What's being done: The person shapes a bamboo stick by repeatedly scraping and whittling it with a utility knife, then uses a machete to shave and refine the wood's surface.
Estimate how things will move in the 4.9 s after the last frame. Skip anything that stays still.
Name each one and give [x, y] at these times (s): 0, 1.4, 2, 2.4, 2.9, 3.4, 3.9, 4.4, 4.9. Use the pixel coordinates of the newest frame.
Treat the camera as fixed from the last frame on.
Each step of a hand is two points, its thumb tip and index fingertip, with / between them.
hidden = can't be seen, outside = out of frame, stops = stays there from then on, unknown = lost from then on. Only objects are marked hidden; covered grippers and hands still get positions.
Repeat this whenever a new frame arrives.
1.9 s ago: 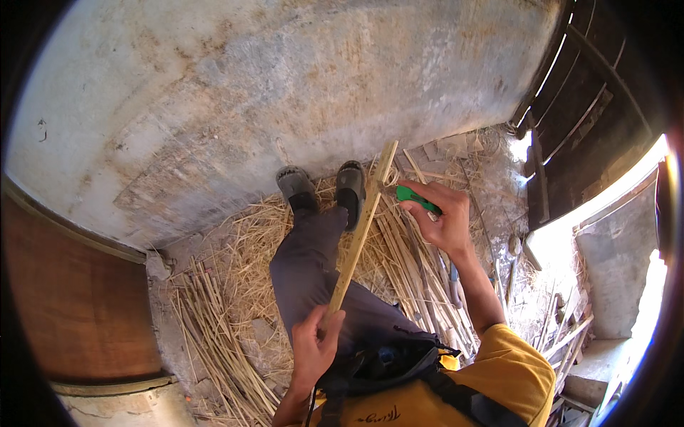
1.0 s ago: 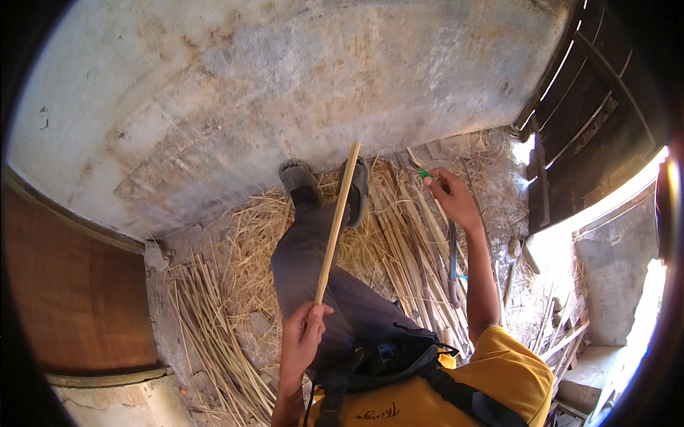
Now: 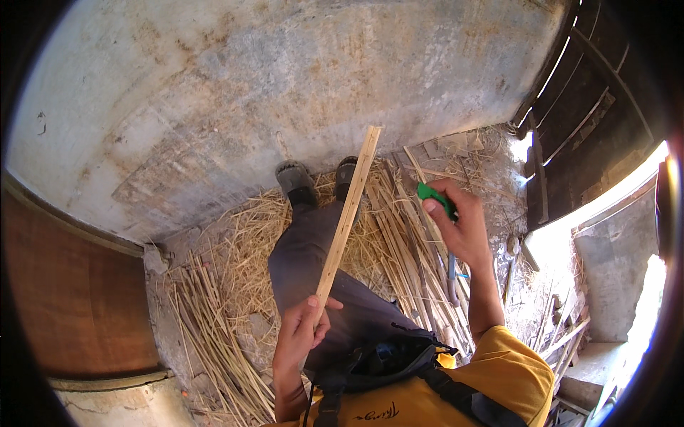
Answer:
flat bamboo stick: [346, 222] [358, 202] [361, 208] [358, 208] [354, 207] [334, 235] [339, 222] [349, 202] [350, 203]
green utility knife: [433, 197] [359, 272] [369, 258] [366, 255] [365, 246] [443, 148] [376, 237] [352, 276] [354, 270]
left hand: [313, 296]/[335, 308] [330, 292]/[347, 285] [333, 293]/[344, 283] [331, 293]/[340, 282] [327, 293]/[335, 283] [313, 313]/[332, 313] [318, 299]/[338, 302] [325, 290]/[343, 293] [329, 291]/[340, 290]
right hand: [422, 204]/[427, 191] [359, 284]/[360, 261] [365, 271]/[370, 249] [364, 267]/[367, 244] [365, 255]/[367, 233] [439, 151]/[440, 151] [368, 249]/[373, 228] [353, 287]/[351, 266] [355, 279]/[353, 260]

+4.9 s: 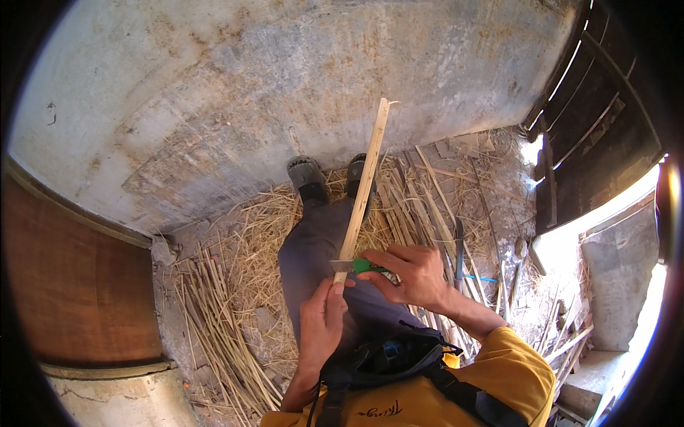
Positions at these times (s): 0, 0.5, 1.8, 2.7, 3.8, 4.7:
flat bamboo stick: [362, 199] [371, 229] [368, 222] [362, 229] [345, 206] [360, 193]
green utility knife: [364, 266] [434, 166] [399, 209] [406, 174] [384, 239] [367, 260]
left hand: [338, 286]/[350, 286] [341, 304]/[352, 308] [342, 306]/[340, 293] [335, 303]/[335, 291] [324, 280]/[339, 296] [338, 275]/[343, 288]
right hand: [366, 275]/[364, 255] [421, 175]/[428, 164] [391, 218]/[396, 200] [400, 181]/[405, 167] [381, 250]/[384, 232] [365, 272]/[365, 249]

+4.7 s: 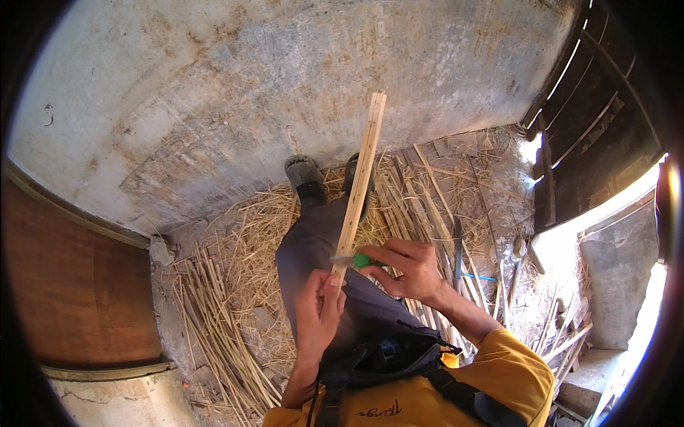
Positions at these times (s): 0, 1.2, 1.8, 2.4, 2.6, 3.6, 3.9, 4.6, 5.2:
flat bamboo stick: [358, 192] [347, 202] [348, 205] [347, 212] [347, 222] [322, 234] [339, 228] [358, 216] [350, 200]
green utility knife: [364, 260] [362, 261] [362, 254] [368, 234] [378, 210] [425, 163] [407, 183] [407, 187] [358, 270]
left hand: [335, 276]/[341, 288] [328, 286]/[333, 297] [327, 287]/[331, 298] [327, 295]/[331, 306] [327, 300]/[331, 310] [305, 311]/[313, 321] [315, 304]/[323, 317] [329, 300]/[333, 309] [333, 288]/[332, 300]
right hand: [363, 272]/[363, 249] [361, 274]/[360, 250] [363, 263]/[362, 243] [367, 243]/[367, 221] [372, 223]/[374, 202] [414, 163]/[415, 162] [392, 186]/[379, 178] [391, 193]/[379, 181] [357, 282]/[354, 258]

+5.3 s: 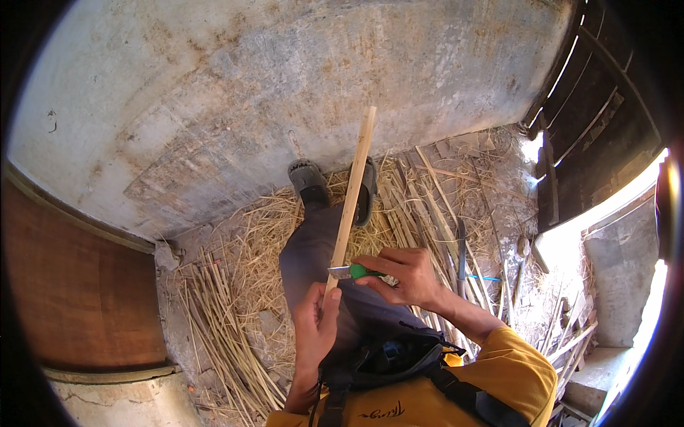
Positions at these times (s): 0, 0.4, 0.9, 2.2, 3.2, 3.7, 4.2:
flat bamboo stick: [352, 203] [353, 204] [349, 208] [340, 247] [376, 231] [353, 201] [362, 193]
green utility knife: [360, 271] [363, 266] [361, 265] [437, 155] [423, 186] [386, 239] [368, 267]
left hand: [337, 291]/[338, 299] [337, 291]/[341, 301] [335, 295]/[338, 308] [319, 322]/[326, 339] [335, 308]/[354, 316] [337, 299]/[342, 295] [341, 295]/[349, 292]
right hand: [360, 284]/[357, 260] [362, 279]/[361, 255] [361, 278]/[359, 255] [430, 159]/[436, 153] [393, 197]/[391, 187] [378, 250]/[380, 231] [366, 281]/[365, 255]

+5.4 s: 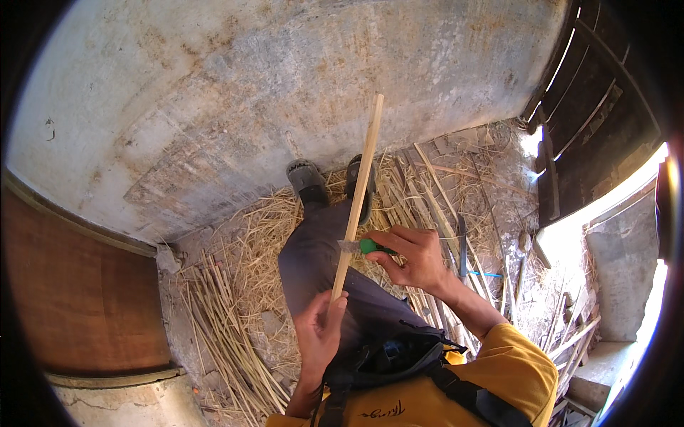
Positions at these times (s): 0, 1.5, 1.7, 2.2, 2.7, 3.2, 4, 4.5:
flat bamboo stick: [358, 203] [335, 246] [310, 238] [352, 239] [359, 229] [357, 222] [347, 202] [346, 206]
green utility knife: [370, 247] [427, 124] [418, 136] [397, 176] [404, 175] [408, 184] [357, 268] [358, 263]
left hand: [342, 299]/[343, 292] [324, 332]/[331, 329] [306, 321]/[323, 322] [320, 317]/[345, 330] [333, 320]/[339, 322] [330, 314]/[341, 313] [330, 302]/[342, 306] [331, 304]/[333, 311]
right hand: [366, 260]/[366, 238] [418, 124]/[419, 128] [410, 140]/[404, 142] [377, 182]/[367, 166] [381, 182]/[370, 166] [406, 181]/[386, 173] [355, 281]/[356, 258] [356, 275]/[358, 252]

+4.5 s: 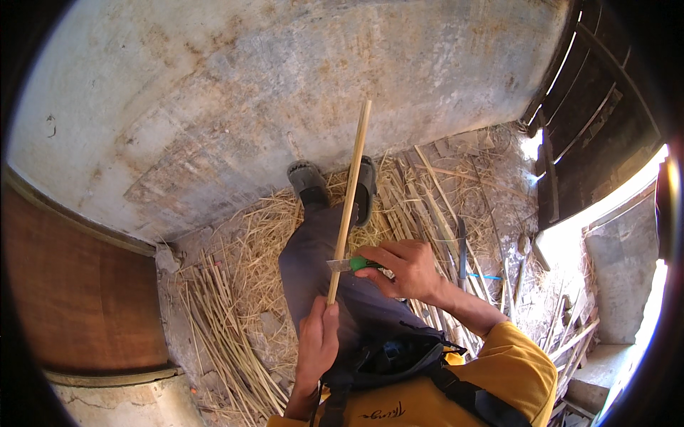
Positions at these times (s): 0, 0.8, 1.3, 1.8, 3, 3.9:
flat bamboo stick: [348, 207] [344, 220] [355, 244] [335, 234] [356, 211] [351, 201]
green utility knife: [360, 264] [372, 216] [398, 156] [413, 175] [367, 265] [360, 274]
left hand: [333, 305]/[334, 312] [328, 312]/[332, 324] [332, 330]/[331, 338] [318, 314]/[331, 329] [325, 294]/[343, 305] [337, 297]/[343, 306]
right hand: [357, 276]/[360, 253] [366, 228]/[370, 210] [395, 158]/[399, 151] [413, 182]/[420, 172] [362, 278]/[365, 257] [359, 288]/[358, 265]

